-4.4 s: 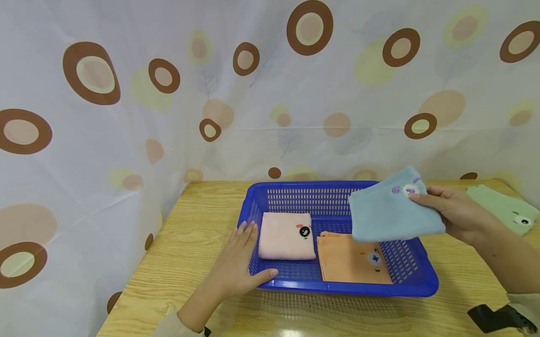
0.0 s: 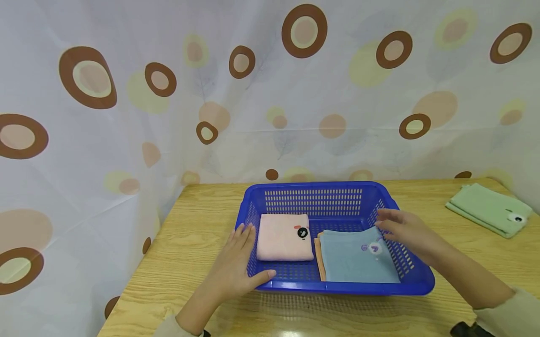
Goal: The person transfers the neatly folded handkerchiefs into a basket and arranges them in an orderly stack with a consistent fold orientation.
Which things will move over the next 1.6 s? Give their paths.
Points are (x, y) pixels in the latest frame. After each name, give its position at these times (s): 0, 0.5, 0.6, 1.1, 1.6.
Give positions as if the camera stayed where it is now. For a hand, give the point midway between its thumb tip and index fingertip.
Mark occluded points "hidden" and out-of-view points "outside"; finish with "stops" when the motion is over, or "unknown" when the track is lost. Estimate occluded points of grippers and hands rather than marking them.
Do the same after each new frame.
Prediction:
right hand: (378, 215) (392, 203) (397, 203) (414, 201) (425, 199)

